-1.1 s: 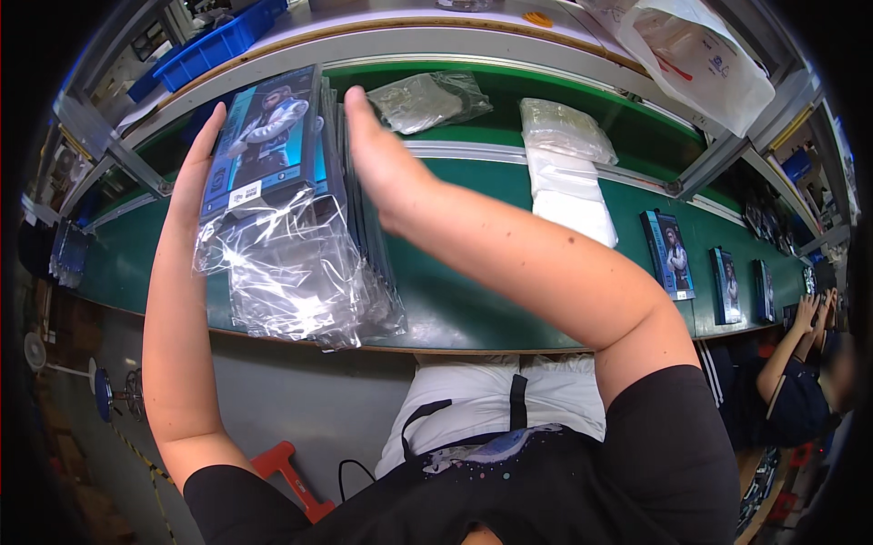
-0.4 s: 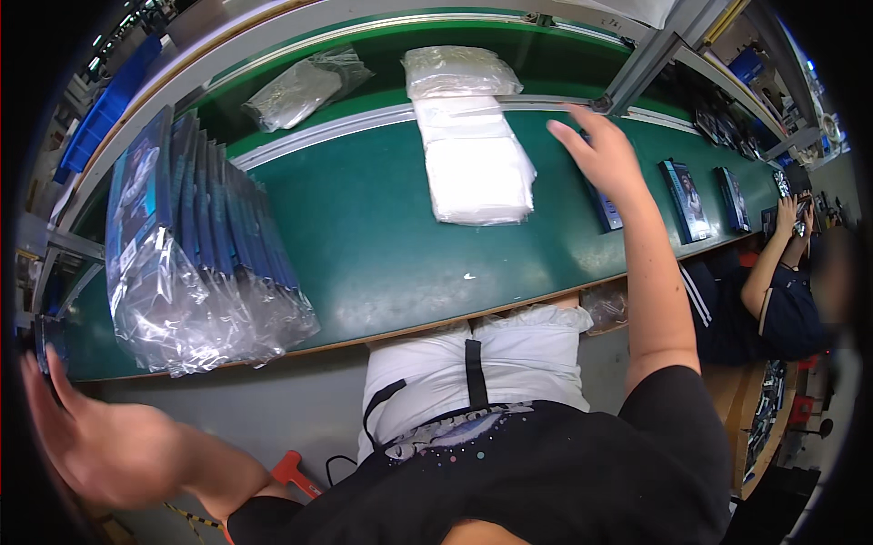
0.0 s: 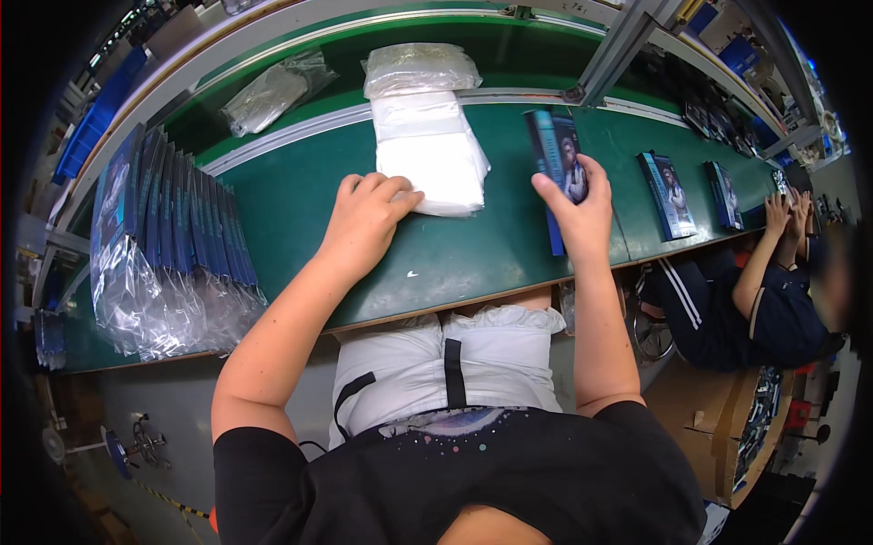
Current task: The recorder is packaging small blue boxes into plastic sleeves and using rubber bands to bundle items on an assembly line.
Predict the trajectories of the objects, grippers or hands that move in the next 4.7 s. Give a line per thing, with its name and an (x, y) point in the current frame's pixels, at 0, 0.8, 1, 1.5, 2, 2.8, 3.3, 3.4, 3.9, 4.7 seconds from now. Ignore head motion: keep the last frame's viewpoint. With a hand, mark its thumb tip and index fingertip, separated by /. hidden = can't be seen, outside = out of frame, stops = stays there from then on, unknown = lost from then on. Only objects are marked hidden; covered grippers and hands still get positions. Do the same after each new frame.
blue battery box: (558, 177) (475, 255) (486, 259) (466, 254) (444, 264) (488, 236) (417, 255) (407, 265) (67, 207) (102, 200)
blue battery box: (667, 195) (667, 195) (667, 195) (667, 195) (667, 195) (667, 195) (667, 195) (667, 195) (667, 195) (575, 189)
clear plastic sleeve: (430, 170) (430, 170) (432, 160) (436, 158) (419, 185) (486, 238) (407, 260) (398, 270) (66, 227) (100, 215)
left hand: (395, 211)/(412, 196) (404, 195)/(409, 186) (397, 192)/(400, 190) (394, 201)/(409, 184) (405, 198)/(410, 192) (437, 232)/(475, 230) (351, 306)/(375, 236) (338, 314)/(362, 243) (81, 245)/(67, 224) (110, 217)/(93, 190)
right hand: (543, 180)/(574, 158) (483, 224)/(449, 198) (491, 228)/(465, 200) (476, 228)/(481, 190) (462, 244)/(480, 255) (444, 310)/(422, 297) (505, 210)/(499, 200) (491, 220)/(485, 216) (568, 187)/(569, 183) (569, 217)/(605, 179)

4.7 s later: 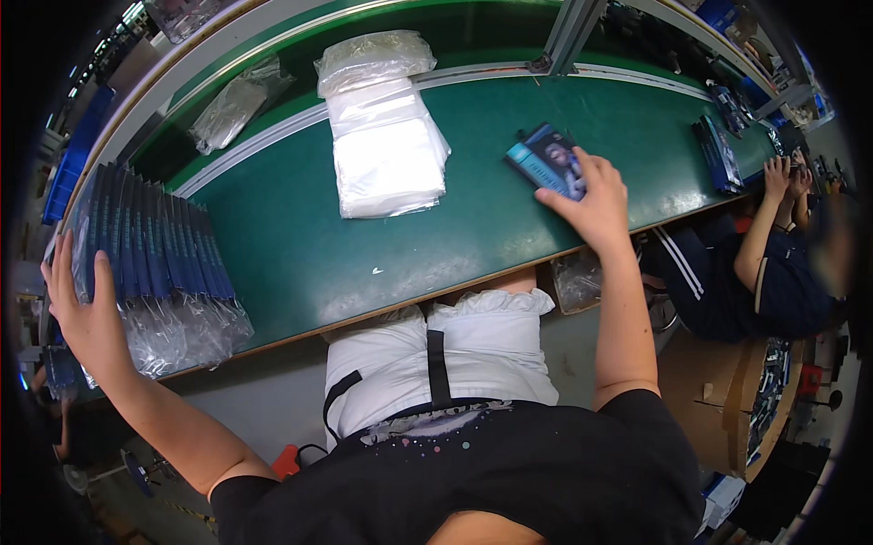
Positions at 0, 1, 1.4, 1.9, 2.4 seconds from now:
blue battery box: (551, 165) (433, 274) (447, 257) (433, 237) (618, 255)
clear plastic sleeve: (390, 168) (390, 168) (392, 159) (391, 150) (578, 145)
left hand: (92, 252)/(74, 230) (366, 188)/(371, 178) (358, 192)/(361, 186) (361, 206)/(373, 184) (370, 219)/(378, 193)
right hand: (546, 194)/(583, 152) (437, 235)/(406, 202) (444, 217)/(421, 190) (440, 201)/(442, 176) (648, 238)/(637, 214)

